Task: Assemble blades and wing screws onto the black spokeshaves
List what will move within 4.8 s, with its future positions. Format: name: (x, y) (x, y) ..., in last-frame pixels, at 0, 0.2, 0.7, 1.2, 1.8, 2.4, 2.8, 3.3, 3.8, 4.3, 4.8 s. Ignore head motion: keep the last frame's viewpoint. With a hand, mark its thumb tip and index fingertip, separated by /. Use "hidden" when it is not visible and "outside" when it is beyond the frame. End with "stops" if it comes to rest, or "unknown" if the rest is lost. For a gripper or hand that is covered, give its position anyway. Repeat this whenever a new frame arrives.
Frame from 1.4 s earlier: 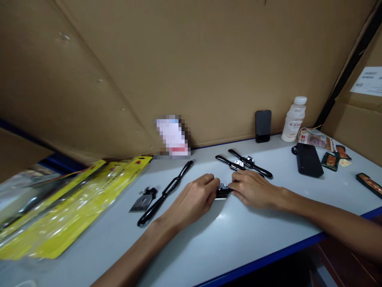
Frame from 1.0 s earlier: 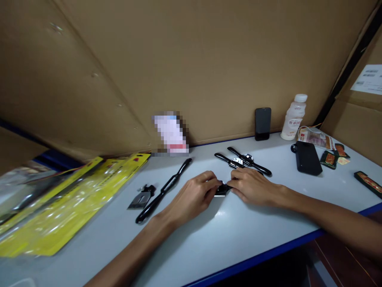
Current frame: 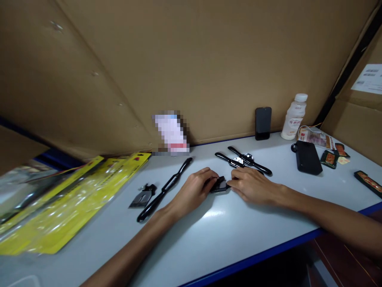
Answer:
left hand: (216, 178)/(220, 182) (216, 177)/(219, 182) (214, 191)/(222, 189) (215, 182)/(220, 185) (213, 179)/(215, 181) (216, 182)/(219, 185) (217, 178)/(220, 184) (218, 179)/(221, 186) (218, 180)/(222, 185) (215, 178)/(223, 182) (216, 180)/(225, 178)
right hand: (236, 186)/(233, 189) (236, 186)/(234, 190) (235, 186)/(232, 189) (233, 188)/(224, 182) (224, 191)/(216, 177) (235, 186)/(231, 187) (234, 186)/(229, 188) stops

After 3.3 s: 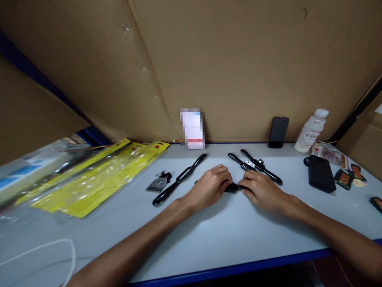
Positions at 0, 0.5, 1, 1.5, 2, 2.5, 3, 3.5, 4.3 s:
left hand: (230, 179)/(232, 186) (230, 180)/(232, 186) (227, 178)/(234, 183) (228, 180)/(236, 179) (226, 180)/(230, 183) (230, 178)/(231, 179) (226, 180)/(233, 184) stops

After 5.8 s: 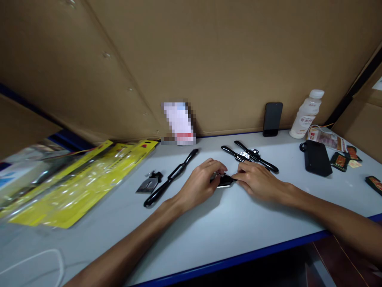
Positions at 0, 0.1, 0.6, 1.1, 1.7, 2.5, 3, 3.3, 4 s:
left hand: (218, 174)/(227, 173) (216, 173)/(229, 173) (219, 176)/(229, 176) (223, 176)/(229, 175) (212, 172)/(222, 171) (211, 178)/(212, 184) (221, 175)/(224, 171) (220, 171)/(218, 173) (221, 176)/(223, 177)

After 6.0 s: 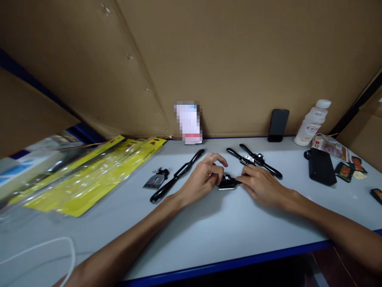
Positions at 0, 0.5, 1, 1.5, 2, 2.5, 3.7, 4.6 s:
black spokeshave: (227, 183) (226, 183) (220, 189) (224, 186) (225, 184) (231, 185) (239, 170) (237, 167)
slotted steel blade: (154, 182) (154, 182) (154, 182) (154, 182) (154, 182) (154, 182) hidden (145, 185)
silver wing screw: (227, 177) (226, 177) (220, 184) (221, 180) (225, 177) (229, 179) (240, 165) (238, 163)
left hand: (211, 177)/(218, 188) (211, 173)/(234, 163) (219, 170)/(224, 175) (224, 180)/(212, 186) (223, 178)/(217, 183) (228, 190)/(220, 188) (194, 163)/(192, 163) (168, 177)/(159, 177)
right hand: (245, 183)/(237, 184) (244, 184)/(237, 184) (240, 188)/(237, 188) (241, 188)/(237, 188) (244, 185)/(240, 187) (245, 182)/(239, 184) (256, 176)/(252, 179) unknown

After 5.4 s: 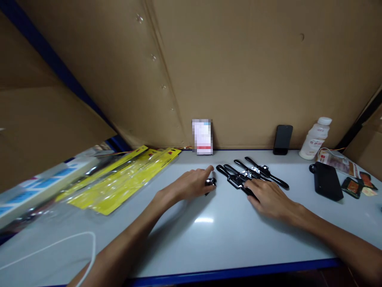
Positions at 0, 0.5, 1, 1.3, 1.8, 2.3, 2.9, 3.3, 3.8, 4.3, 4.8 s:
black spokeshave: (235, 182) (233, 185) (232, 192) stops
slotted steel blade: (205, 190) (202, 192) (233, 184) (235, 186) (234, 191) (232, 191) (232, 191) (232, 191) hidden hidden hidden
black cap iron: (211, 181) (208, 180) (207, 180) (207, 179) (206, 178) (207, 178) (207, 178) (214, 170) (233, 191) stops
silver wing screw: (208, 182) hidden hidden hidden hidden hidden (201, 188) stops
left hand: (212, 186)/(211, 177) (206, 187)/(209, 182) (232, 180)/(233, 183) (235, 182)/(234, 183) (232, 186)/(234, 188) (222, 170)/(226, 171) (204, 181)/(213, 177) (214, 166)/(211, 171) (231, 185)/(231, 192) (198, 186)/(198, 185) (200, 189)/(198, 190)
right hand: (251, 196)/(247, 192) (251, 198)/(245, 195) (254, 198)/(248, 198) (257, 199)/(249, 198) (256, 201)/(247, 200) stops

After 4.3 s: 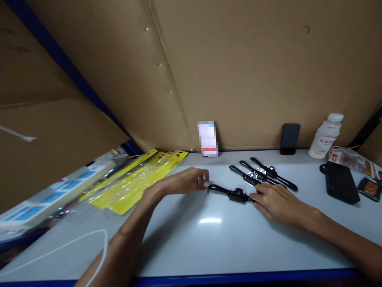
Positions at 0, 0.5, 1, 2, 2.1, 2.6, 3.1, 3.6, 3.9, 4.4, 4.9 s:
silver wing screw: (207, 190) (208, 187) hidden hidden hidden hidden hidden hidden hidden (237, 194) (237, 191)
left hand: (204, 187)/(205, 186) (207, 190)/(204, 191) (200, 181)/(199, 184) (239, 186)/(237, 193) (239, 187)/(238, 194) (239, 188)/(239, 196) (234, 193)/(235, 199) (233, 193)/(232, 200) (234, 191)/(234, 198) (237, 193)/(241, 197) (235, 191)/(241, 195)
right hand: (257, 202)/(256, 204) (259, 201)/(256, 203) (260, 201)/(256, 203) (260, 200)/(255, 202) (260, 200)/(255, 202) (254, 202)/(253, 203) (251, 204)/(249, 205) (251, 208)/(248, 204) (248, 207)/(249, 204) (249, 208)/(249, 204) (250, 204)/(249, 201)

